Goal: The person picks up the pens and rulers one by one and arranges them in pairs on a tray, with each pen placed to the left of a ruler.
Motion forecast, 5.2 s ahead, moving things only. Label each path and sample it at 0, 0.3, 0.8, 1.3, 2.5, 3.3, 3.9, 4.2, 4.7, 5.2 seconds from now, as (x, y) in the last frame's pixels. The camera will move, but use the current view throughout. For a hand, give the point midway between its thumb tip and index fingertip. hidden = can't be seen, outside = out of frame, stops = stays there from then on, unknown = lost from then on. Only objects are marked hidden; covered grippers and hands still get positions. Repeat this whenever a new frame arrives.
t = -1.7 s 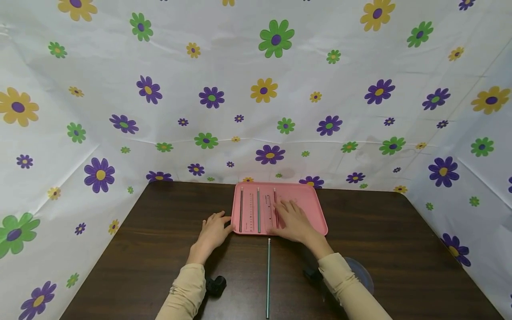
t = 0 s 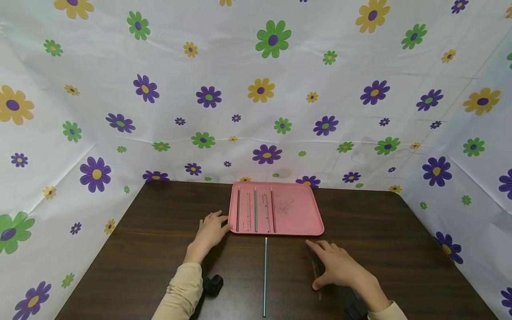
clear triangle ruler: (318, 270) (318, 270) (318, 271) (317, 274) (310, 258) (300, 237) (291, 223) (288, 218) (284, 214) (282, 213)
right hand: (313, 264) (313, 266) (314, 267) (317, 266) (313, 246) (302, 226) (298, 214) (296, 207) (290, 205) (287, 204)

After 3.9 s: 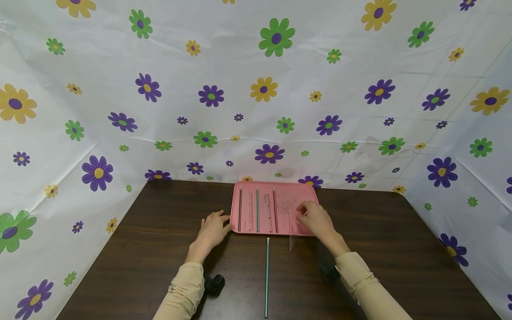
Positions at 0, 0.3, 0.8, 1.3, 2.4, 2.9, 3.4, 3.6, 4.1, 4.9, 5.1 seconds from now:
clear triangle ruler: (294, 223) (291, 218) (287, 214) stops
right hand: (301, 215) (298, 208) (292, 205) (289, 204) (287, 209) (278, 222) (272, 239) (269, 244) (268, 255) stops

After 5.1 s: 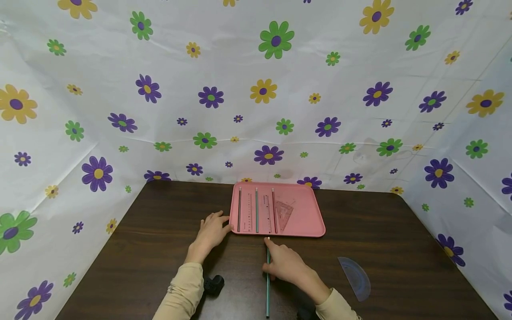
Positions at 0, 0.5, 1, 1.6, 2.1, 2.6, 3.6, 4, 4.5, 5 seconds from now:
teal pencil: (268, 276) (272, 273) (278, 259) (286, 246) (293, 230) (298, 217) (296, 212) stops
right hand: (268, 254) (271, 249) (277, 240) (285, 230) (293, 219) (298, 210) (297, 206) (296, 204) (301, 207) (306, 212)

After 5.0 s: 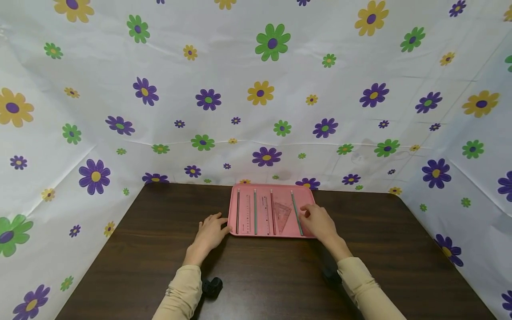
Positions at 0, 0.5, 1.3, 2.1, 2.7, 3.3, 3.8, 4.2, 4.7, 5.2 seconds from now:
translucent blue protractor: (354, 278) (354, 278) (354, 278) (354, 278) (354, 278) (353, 278) (352, 279) (351, 276) (345, 264) (333, 248)
right hand: (304, 213) (308, 218) (322, 237) (338, 261) (341, 268) (344, 273) (342, 276) (342, 273) (337, 259) (328, 244)

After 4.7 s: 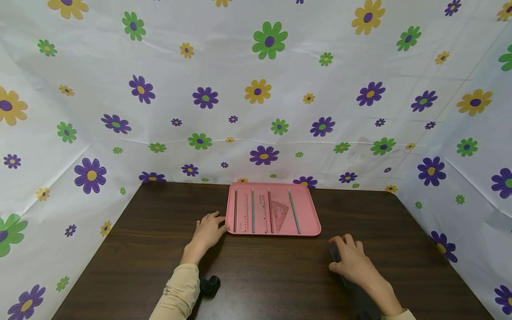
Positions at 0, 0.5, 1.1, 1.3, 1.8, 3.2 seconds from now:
translucent blue protractor: (342, 261) (330, 246) (316, 226) (314, 220) (307, 215) hidden
right hand: (334, 256) (325, 242) (312, 223) (310, 218) (304, 211) unknown

